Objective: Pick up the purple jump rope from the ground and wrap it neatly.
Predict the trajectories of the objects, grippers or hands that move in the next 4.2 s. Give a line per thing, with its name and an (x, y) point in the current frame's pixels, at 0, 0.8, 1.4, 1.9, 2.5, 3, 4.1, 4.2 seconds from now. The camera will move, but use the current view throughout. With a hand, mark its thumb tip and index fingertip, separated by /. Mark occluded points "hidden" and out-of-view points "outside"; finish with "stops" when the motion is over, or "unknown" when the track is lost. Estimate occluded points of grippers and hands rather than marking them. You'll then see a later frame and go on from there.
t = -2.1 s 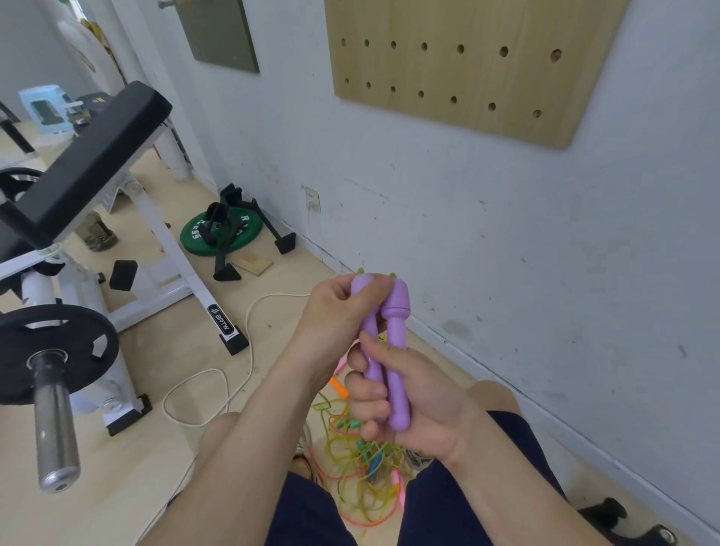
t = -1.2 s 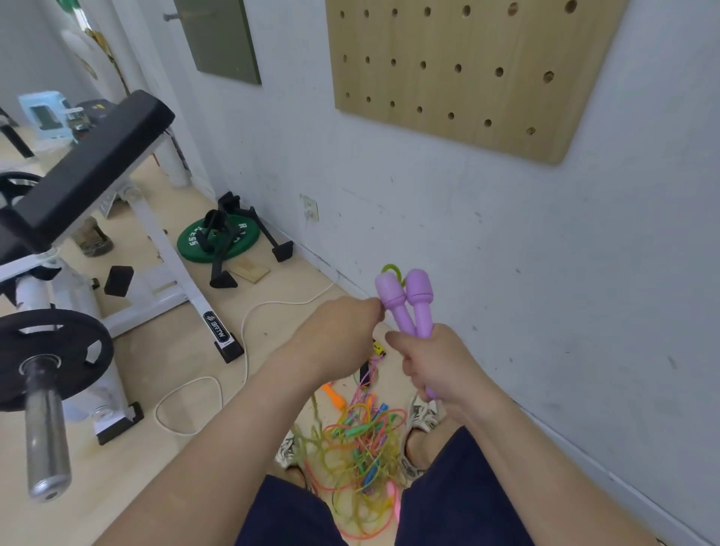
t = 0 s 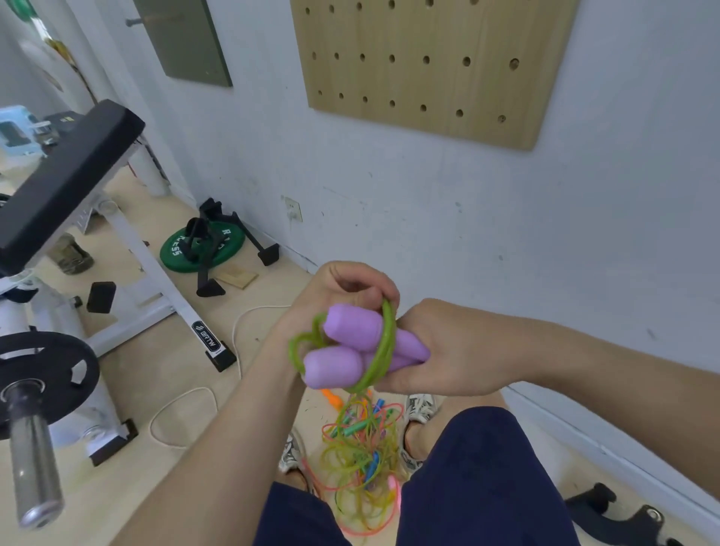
purple-handled jump rope with green cord: (382, 349) (406, 272) (378, 296) (387, 357) (365, 374) (356, 304) (380, 338) (379, 331)
left hand: (404, 295)/(400, 300) (363, 297)/(374, 305) (337, 322)/(352, 331) (398, 347)/(389, 340) (365, 330)/(382, 346) (370, 320)/(352, 341) (391, 336)/(359, 340) (381, 335)/(369, 335)
right hand: (372, 375)/(426, 366) (392, 306)/(409, 308) (403, 303)/(421, 315) (414, 351)/(418, 347) (347, 316)/(408, 362) (370, 269)/(380, 341) (372, 329)/(394, 318) (373, 317)/(402, 313)

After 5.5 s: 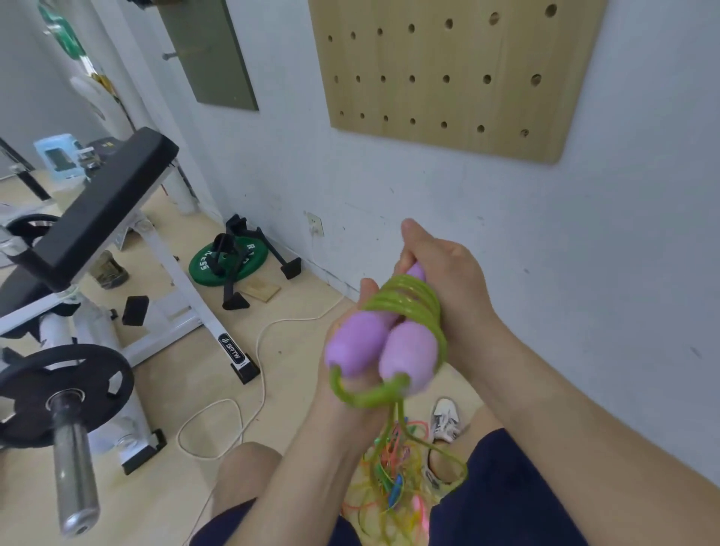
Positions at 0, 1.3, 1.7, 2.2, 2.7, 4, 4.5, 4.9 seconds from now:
purple-handled jump rope with green cord: (396, 321) (346, 312) (379, 288) (389, 325) (376, 370) (382, 385) (385, 341) (373, 295)
left hand: (382, 315)/(390, 326) (380, 319)/(379, 327) (376, 333)/(361, 362) (380, 329)/(386, 317) (375, 303)/(362, 330) (384, 310)/(369, 320) (382, 306)/(392, 323) (412, 327)/(427, 353)
right hand: (399, 227)/(406, 275) (372, 310)/(367, 347) (388, 291)/(411, 317) (382, 319)/(409, 319) (390, 290)/(433, 351) (382, 313)/(405, 339) (421, 259)/(432, 301) (439, 248)/(437, 286)

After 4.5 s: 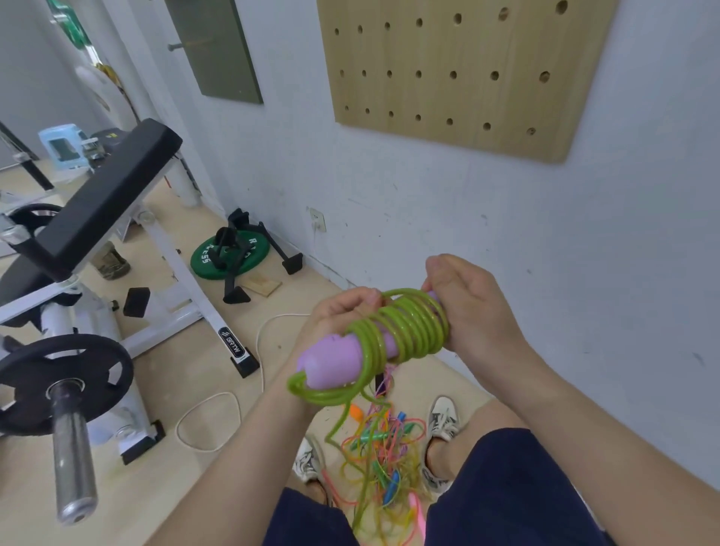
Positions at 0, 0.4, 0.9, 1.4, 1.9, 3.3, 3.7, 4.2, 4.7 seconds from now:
purple-handled jump rope with green cord: (385, 338) (374, 291) (377, 342) (384, 382) (379, 310) (380, 383) (385, 315) (385, 343) (380, 355)
left hand: (382, 303)/(392, 320) (413, 324)/(427, 351) (387, 386)/(358, 396) (379, 315)/(375, 346) (381, 324)/(386, 353) (390, 327)/(391, 373) (368, 350)/(383, 332) (368, 344)/(364, 341) (351, 383)/(351, 383)
right hand: (423, 256)/(433, 299) (442, 245)/(439, 283) (393, 279)/(405, 307) (392, 278)/(421, 313) (440, 254)/(434, 296) (374, 307)/(403, 347) (427, 316)/(438, 331) (422, 284)/(434, 325) (417, 296)/(428, 337)

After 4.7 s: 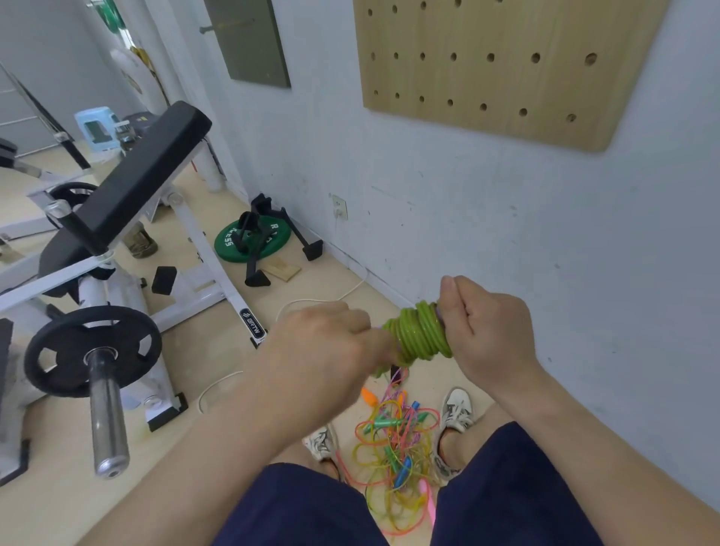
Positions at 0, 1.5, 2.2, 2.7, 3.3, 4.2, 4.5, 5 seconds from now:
purple-handled jump rope with green cord: (408, 335) (414, 381) (413, 371) (419, 354) (419, 345) (403, 350) (404, 345) (400, 358)
left hand: (378, 361)/(378, 361) (375, 322)/(393, 260) (406, 310)/(373, 297) (387, 314)/(384, 307) (381, 295)/(398, 306) (386, 304)/(386, 306) (386, 315)/(391, 304) (375, 354)/(373, 341)
right hand: (448, 279)/(457, 321) (389, 382)/(388, 372) (384, 333)/(373, 341) (405, 314)/(381, 314) (413, 307)/(415, 316) (412, 329)/(413, 330) (414, 317)/(413, 321) (393, 343)/(419, 340)

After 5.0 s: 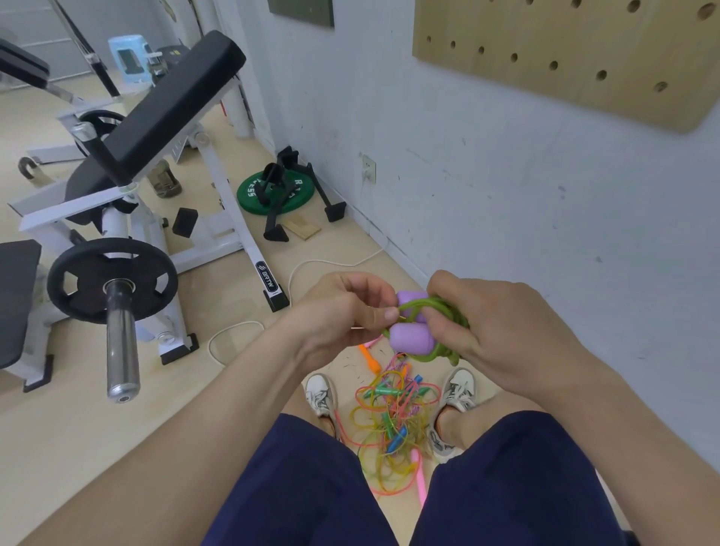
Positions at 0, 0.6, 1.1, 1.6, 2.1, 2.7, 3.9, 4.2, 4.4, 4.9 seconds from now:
purple-handled jump rope with green cord: (423, 331) (415, 326) (431, 319) (431, 329) (431, 338) (430, 358) (434, 367) (442, 358) (444, 362) (462, 329)
left hand: (394, 323)/(396, 309) (389, 329)/(394, 289) (413, 302)/(424, 276) (416, 302)/(415, 278) (426, 319)/(423, 288) (420, 317)/(440, 291) (420, 340)/(437, 338) (413, 317)/(412, 313) (416, 339)/(423, 324) (462, 268)/(454, 281)
right hand: (419, 314)/(448, 315) (419, 313)/(429, 308) (446, 311)/(437, 284) (446, 332)/(425, 303) (442, 332)/(419, 314) (422, 323)/(439, 311) (430, 310)/(438, 293) (459, 292)/(437, 291) (464, 309)/(447, 303) (443, 289)/(440, 273)

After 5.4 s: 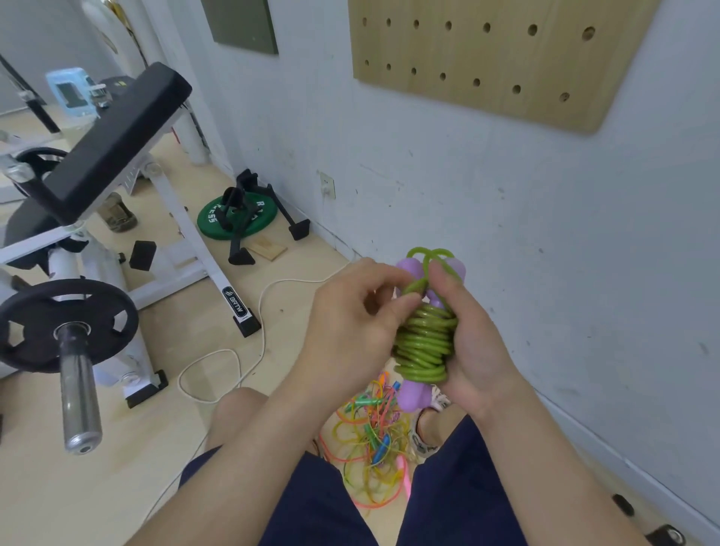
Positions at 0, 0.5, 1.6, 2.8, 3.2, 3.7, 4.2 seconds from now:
purple-handled jump rope with green cord: (425, 332) (416, 314) (446, 344) (526, 185) (432, 82) outside outside
left hand: (416, 292)/(417, 286) (421, 265)/(450, 294) (434, 284)/(408, 287) (466, 112)/(495, 115) outside/(450, 13) outside outside
right hand: (426, 261)/(390, 273) (427, 258)/(429, 246) (422, 264)/(399, 250) (481, 189)/(566, 67) (445, 21)/outside outside outside

